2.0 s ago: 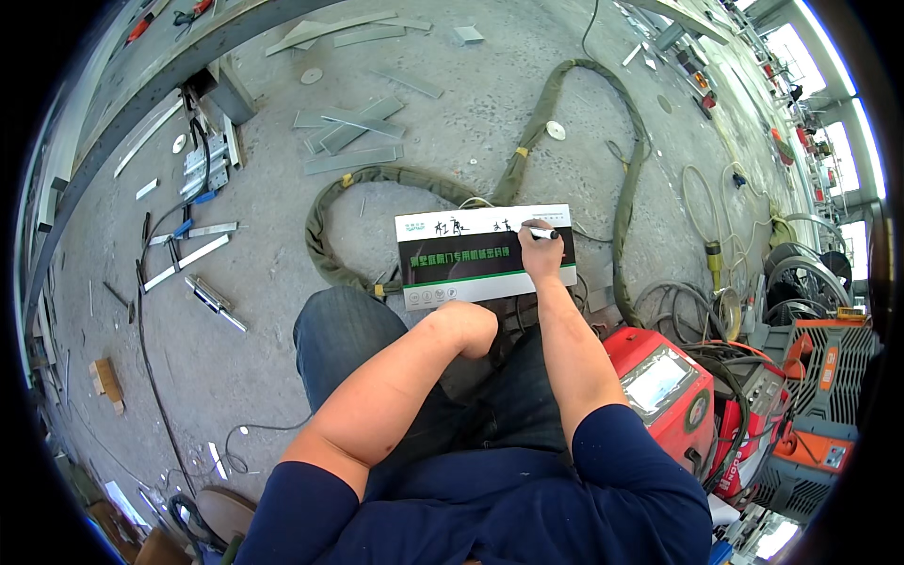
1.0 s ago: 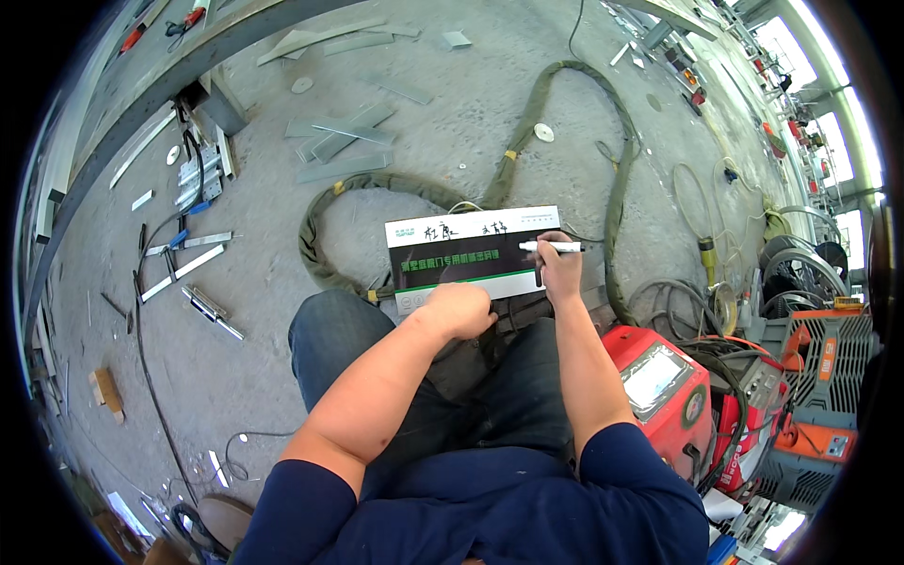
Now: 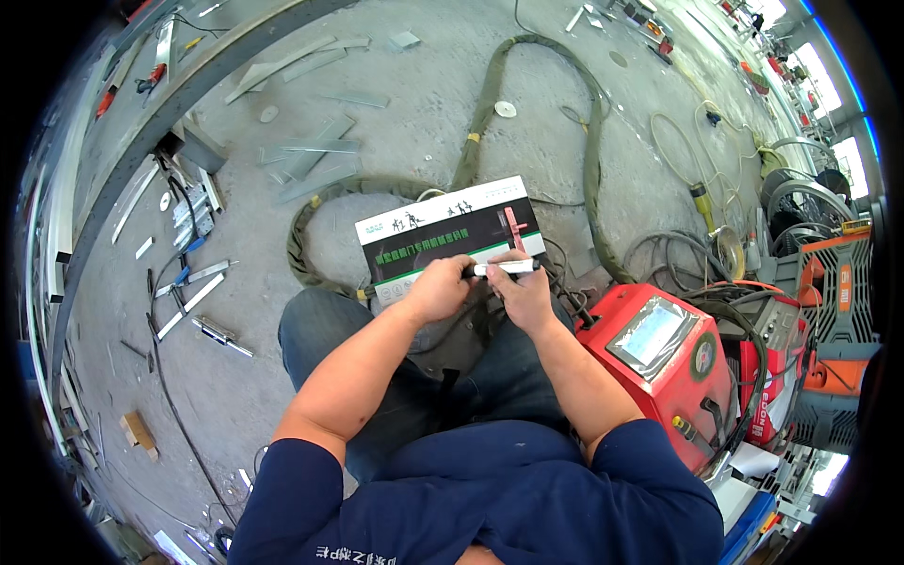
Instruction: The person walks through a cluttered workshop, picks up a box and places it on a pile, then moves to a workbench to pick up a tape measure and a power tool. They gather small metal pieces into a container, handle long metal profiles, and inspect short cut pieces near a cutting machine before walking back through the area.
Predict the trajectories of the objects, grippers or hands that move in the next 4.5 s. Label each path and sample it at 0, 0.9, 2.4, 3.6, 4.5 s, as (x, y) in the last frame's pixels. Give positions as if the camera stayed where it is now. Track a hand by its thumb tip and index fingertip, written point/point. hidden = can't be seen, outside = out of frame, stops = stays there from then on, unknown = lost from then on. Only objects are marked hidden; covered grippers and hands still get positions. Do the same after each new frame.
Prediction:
black and white product box: (449, 240) (461, 238) (483, 281) (191, 538) (198, 563)
white marker pen: (503, 267) (701, 407) (697, 402) hidden hidden
left hand: (475, 279)/(474, 271) (462, 263)/(464, 233) (473, 291)/(449, 289) (188, 552)/(216, 562) (183, 564)/outside
right hand: (490, 269)/(492, 265) (686, 409)/(703, 399) (624, 390)/(634, 367) (277, 90)/(301, 95) unknown

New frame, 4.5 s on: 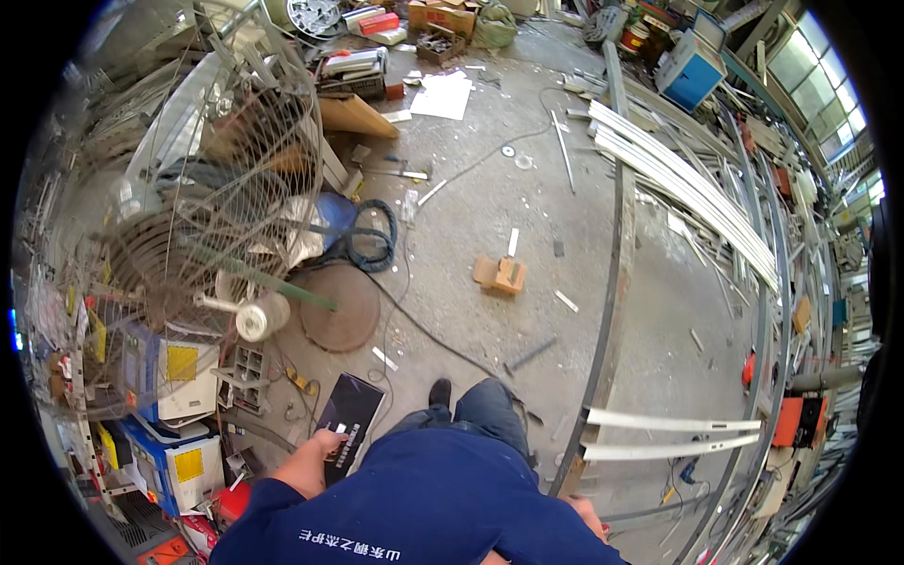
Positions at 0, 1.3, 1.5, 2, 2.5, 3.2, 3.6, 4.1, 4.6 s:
black and white product box: (346, 421) (400, 159) (401, 119) (407, 85) (384, 47) (364, 31) (370, 17) stops
left hand: (348, 437)/(342, 445) (411, 152)/(412, 161) (413, 108)/(412, 116) (414, 71)/(414, 77) (389, 34)/(389, 39) (370, 18)/(364, 24) (375, 6)/(370, 11) stops
right hand: (559, 497)/(560, 500) (585, 143)/(589, 151) (568, 99)/(570, 103) (530, 36)/(532, 38) (508, 23)/(510, 27) outside outside outside outside

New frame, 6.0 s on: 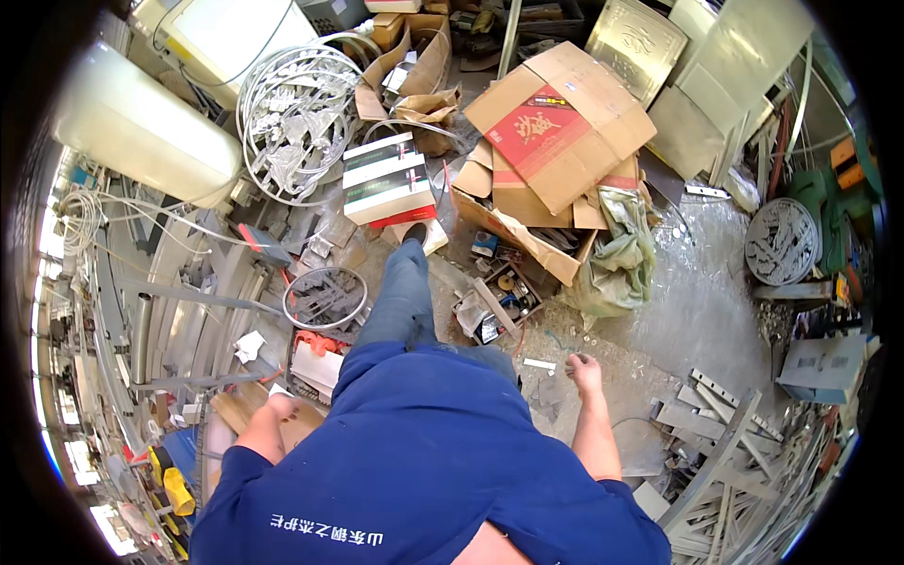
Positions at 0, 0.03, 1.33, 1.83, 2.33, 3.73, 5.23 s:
left hand: (306, 397)/(303, 403) (301, 394)/(298, 400) (441, 558)/(447, 558) outside (571, 548)/(579, 541) outside outside
right hand: (574, 354)/(572, 356) (571, 360)/(568, 361) (518, 381)/(525, 375) (400, 440)/(406, 434) (360, 508)/(363, 503) outside outside

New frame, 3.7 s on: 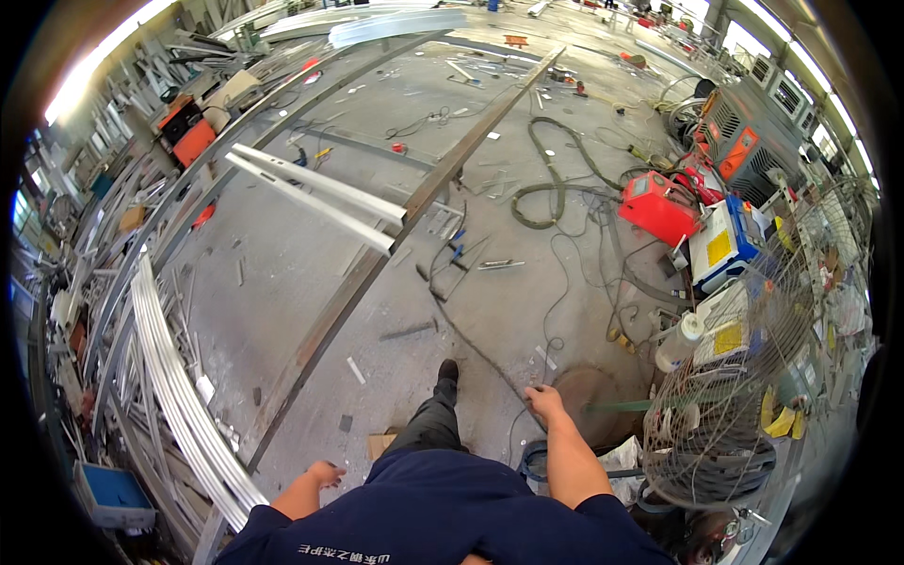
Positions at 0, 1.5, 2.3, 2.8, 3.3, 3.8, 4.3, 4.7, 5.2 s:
left hand: (345, 471)/(340, 474) (458, 218)/(449, 228) (498, 124)/(492, 129) (506, 118)/(503, 123) (512, 81)/(507, 88) (575, 135)/(581, 139) (530, 118)/(532, 125) (504, 110)/(506, 117) (495, 99)/(501, 104)
right hand: (526, 392)/(527, 395) (615, 205)/(616, 212) (617, 162)/(617, 168) (613, 122)/(613, 126) (600, 100)/(602, 103) (545, 69)/(547, 73) (514, 54)/(515, 57) (523, 60)/(526, 62) (446, 61)/(448, 64)

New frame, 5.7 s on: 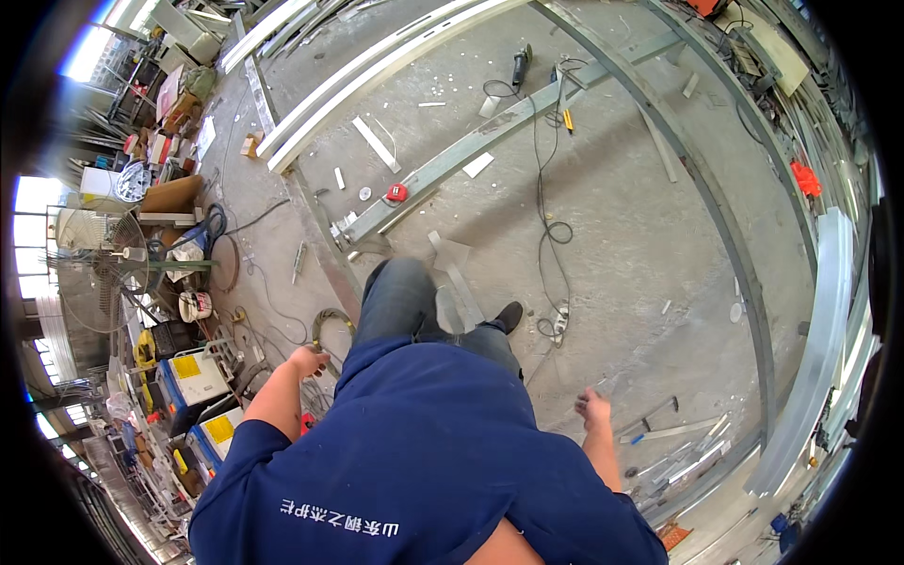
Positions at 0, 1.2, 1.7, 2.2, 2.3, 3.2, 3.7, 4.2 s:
metal triangle square: hidden (567, 63) (567, 63) (572, 72) (581, 68) (518, 130) (555, 226) (446, 259)
left hand: (328, 355)/(325, 360) (398, 172)/(396, 183) (520, 206)/(519, 223) (558, 170)/(560, 185) (563, 160)/(564, 175) (534, 163)/(536, 178) (570, 251)/(582, 265) (473, 272)/(482, 292)
right hand: (588, 388)/(585, 390) (636, 140)/(637, 150) (595, 104)/(608, 105) (588, 105)/(595, 112) (599, 105)/(606, 111) (573, 88)/(582, 94) (568, 43)/(568, 50) (568, 10)/(565, 16)

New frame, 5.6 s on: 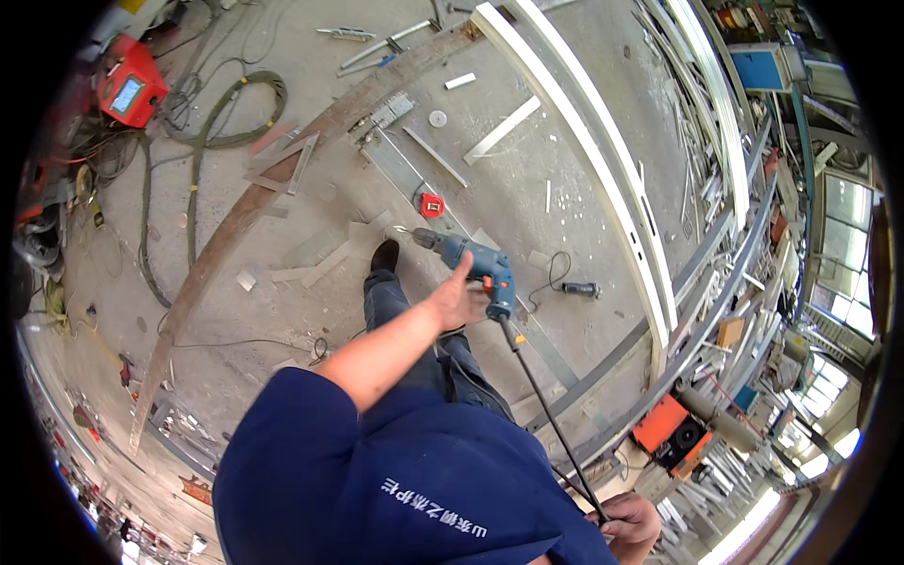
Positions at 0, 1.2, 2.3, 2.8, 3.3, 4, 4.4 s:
blue corded electric drill: (473, 263) (438, 365) (433, 380) (397, 367) (372, 343) (339, 405) (358, 400)
left hand: (463, 254)/(479, 275) (469, 421)/(465, 409) (460, 382)/(455, 374) (458, 389)/(444, 379) (379, 386)/(374, 376) (351, 402)/(341, 401) (369, 389)/(360, 392)
right hand: (601, 527)/(592, 517) (494, 430)/(493, 415) (458, 383)/(453, 370) (454, 380)/(453, 371) (500, 259)/(506, 235) (398, 173)/(386, 141) (375, 147)/(364, 132)

